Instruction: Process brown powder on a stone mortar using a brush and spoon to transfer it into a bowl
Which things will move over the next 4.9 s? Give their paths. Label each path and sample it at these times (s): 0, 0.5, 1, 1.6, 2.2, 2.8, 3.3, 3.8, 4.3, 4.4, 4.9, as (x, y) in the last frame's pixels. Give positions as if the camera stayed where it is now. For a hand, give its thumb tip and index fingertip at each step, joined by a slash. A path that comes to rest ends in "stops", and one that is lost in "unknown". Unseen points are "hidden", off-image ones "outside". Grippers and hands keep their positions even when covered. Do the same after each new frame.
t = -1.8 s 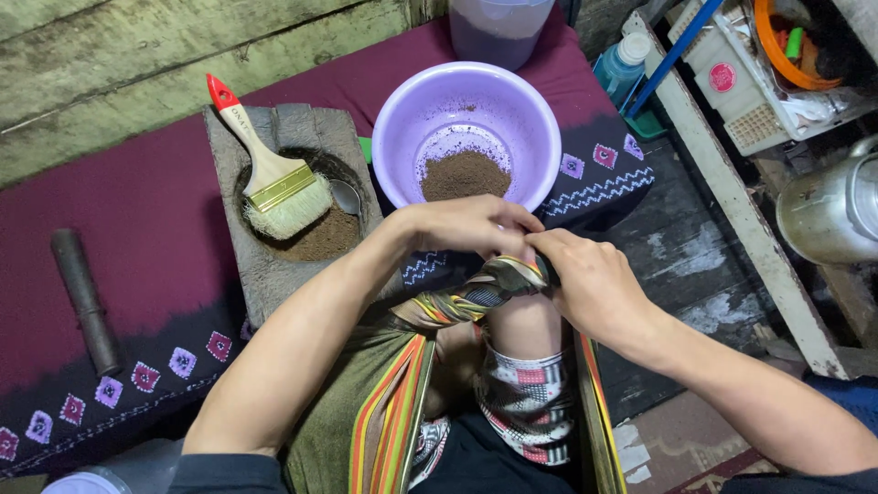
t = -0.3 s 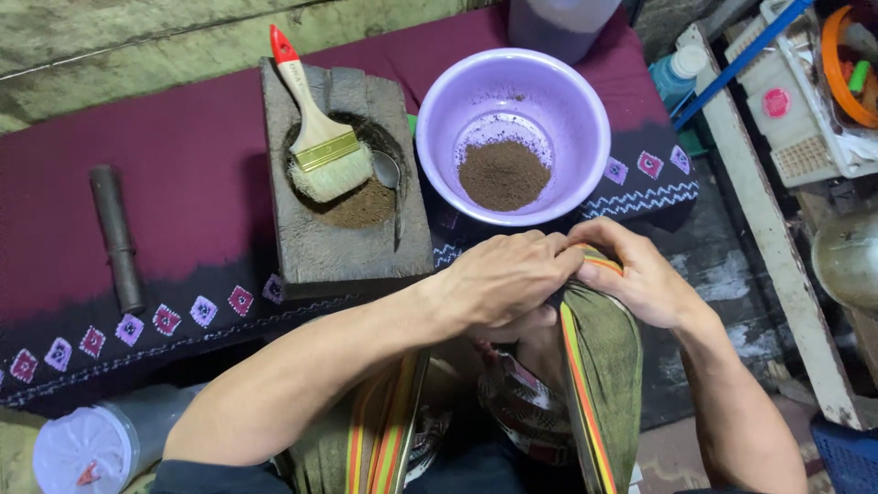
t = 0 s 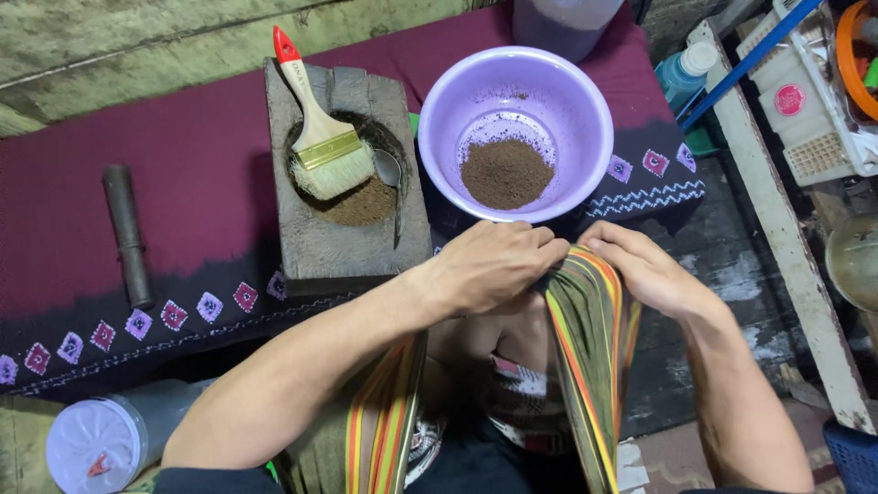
left hand: (539, 279)/(544, 252) (528, 301)/(550, 244) (523, 309)/(544, 250) (475, 356)/(498, 282) (509, 276)/(503, 308) (566, 268)/(546, 273) (577, 251)/(576, 216) (588, 258)/(579, 246) (492, 300)/(510, 261) (492, 300)/(506, 264) (356, 326)/(352, 281)
right hand: (594, 240)/(581, 261) (585, 253)/(576, 259) (578, 237)/(573, 246) (608, 251)/(599, 265) (603, 268)/(583, 248) (616, 269)/(578, 266) (615, 271)/(584, 244) (599, 292)/(585, 280) (643, 215)/(640, 198) (592, 290)/(593, 245) (616, 263)/(601, 262)

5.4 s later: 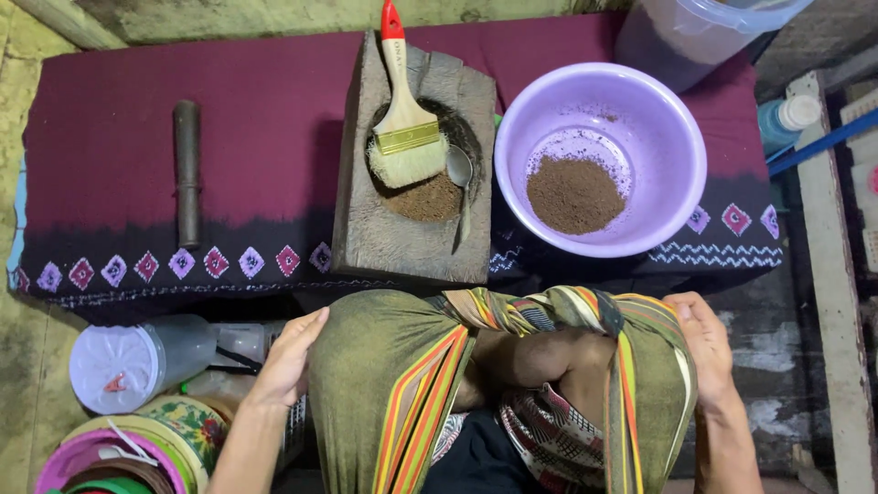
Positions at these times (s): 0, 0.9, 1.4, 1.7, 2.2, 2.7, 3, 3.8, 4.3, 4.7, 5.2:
left hand: (327, 315)/(347, 315) (337, 288)/(355, 290) (346, 289)/(360, 300) (306, 286)/(325, 285) (327, 324)/(323, 295) (402, 319)/(393, 289) (500, 363)/(507, 303) (604, 337)/(620, 300) (616, 349)/(604, 303) (628, 340)/(654, 307) (705, 320)/(711, 311)
right hand: (682, 310)/(663, 310) (697, 332)/(672, 280) (700, 322)/(670, 303) (689, 318)/(660, 282) (670, 292)/(650, 267) (548, 340)/(567, 309) (576, 324)/(574, 305) (618, 277)/(614, 289) (632, 249)/(624, 247) (639, 377)/(680, 317) (659, 399)/(710, 338)

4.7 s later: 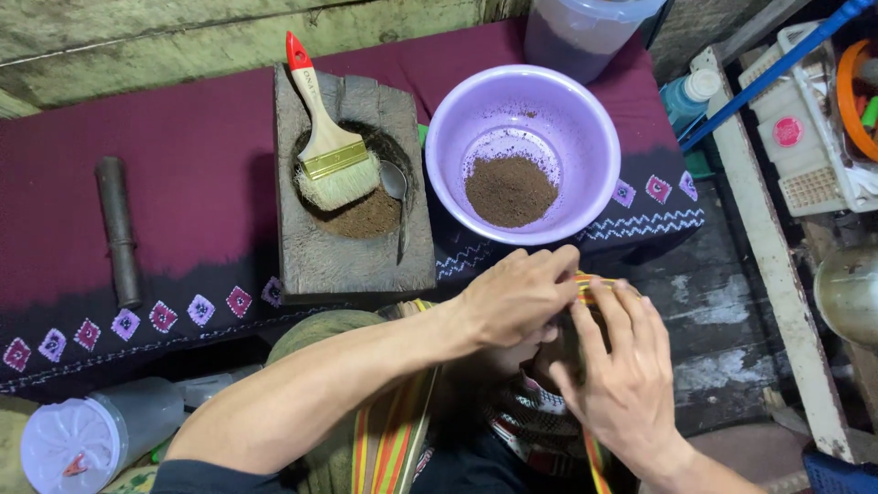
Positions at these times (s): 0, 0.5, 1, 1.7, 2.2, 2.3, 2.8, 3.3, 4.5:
paintbrush with red-tipped handle: (328, 137) (328, 137) (328, 137) (328, 137) (328, 137) (328, 137) (328, 137) (291, 145) (240, 103)
metal spoon: (401, 200) (401, 200) (401, 200) (401, 200) (401, 200) (401, 200) (365, 199) (372, 181) (363, 168)
left hand: (547, 326)/(561, 291) (595, 294)/(595, 285) (508, 339)/(540, 281) (488, 329)/(512, 268) (457, 346)/(483, 278) (433, 315)/(446, 244) (282, 113)/(226, 80) (290, 120)/(255, 84) (225, 81)/(170, 33)
right hand: (557, 359)/(577, 296) (571, 376)/(606, 310) (536, 333)/(550, 282) (614, 263)/(589, 269) (586, 252)/(598, 261) (530, 236)/(550, 224) (379, 212)/(377, 191) (386, 199)/(390, 194) (385, 180)/(381, 167)

